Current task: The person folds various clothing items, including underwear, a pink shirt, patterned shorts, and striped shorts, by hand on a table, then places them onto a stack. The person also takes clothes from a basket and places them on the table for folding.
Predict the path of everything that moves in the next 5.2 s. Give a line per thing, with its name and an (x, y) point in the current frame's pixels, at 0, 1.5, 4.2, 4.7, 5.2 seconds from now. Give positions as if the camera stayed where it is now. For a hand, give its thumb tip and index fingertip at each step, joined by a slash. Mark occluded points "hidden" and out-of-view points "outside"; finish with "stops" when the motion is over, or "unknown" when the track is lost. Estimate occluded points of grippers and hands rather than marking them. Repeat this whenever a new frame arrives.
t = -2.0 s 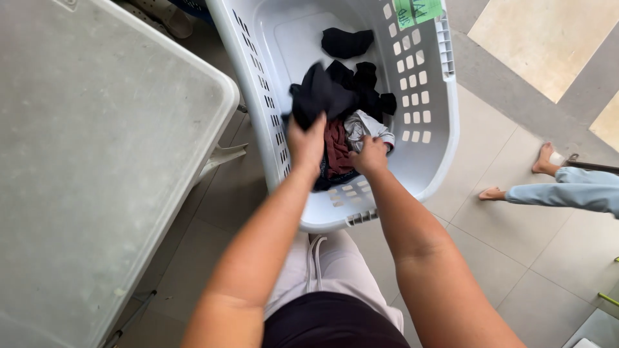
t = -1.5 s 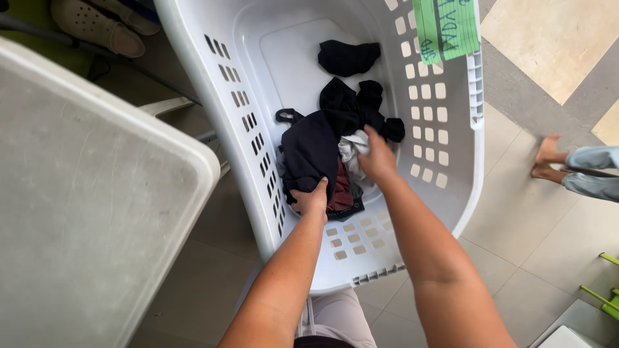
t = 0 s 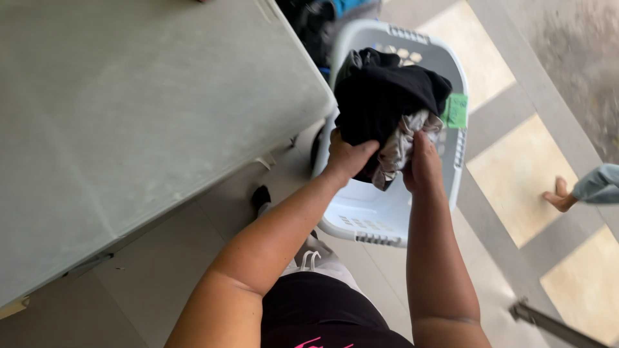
black tank top: (375, 101) (171, 10) hidden outside (54, 150)
bundle of mixed underwear and socks: (399, 140) (266, 69) (242, 51) stops
left hand: (374, 143)/(348, 125) outside unknown
right hand: (420, 132)/(407, 127) (295, 87)/(288, 74) unknown

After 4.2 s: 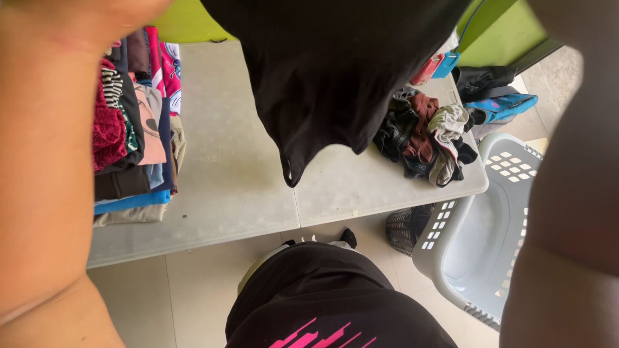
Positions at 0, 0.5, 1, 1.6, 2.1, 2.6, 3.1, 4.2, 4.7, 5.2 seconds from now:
black tank top: hidden (293, 23) (272, 124) (267, 127) (267, 127) (265, 126) (271, 133) (278, 144) (260, 98) (272, 126)

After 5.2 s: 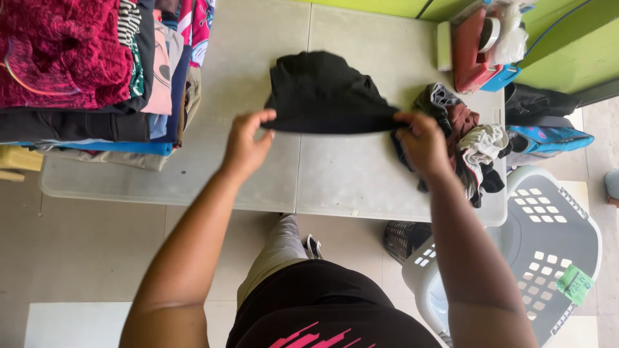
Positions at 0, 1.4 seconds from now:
black tank top: (327, 99) (325, 153)
left hand: (271, 133)/(271, 115) (288, 151)/(272, 143)
right hand: (399, 134)/(398, 119) (369, 153)/(378, 146)

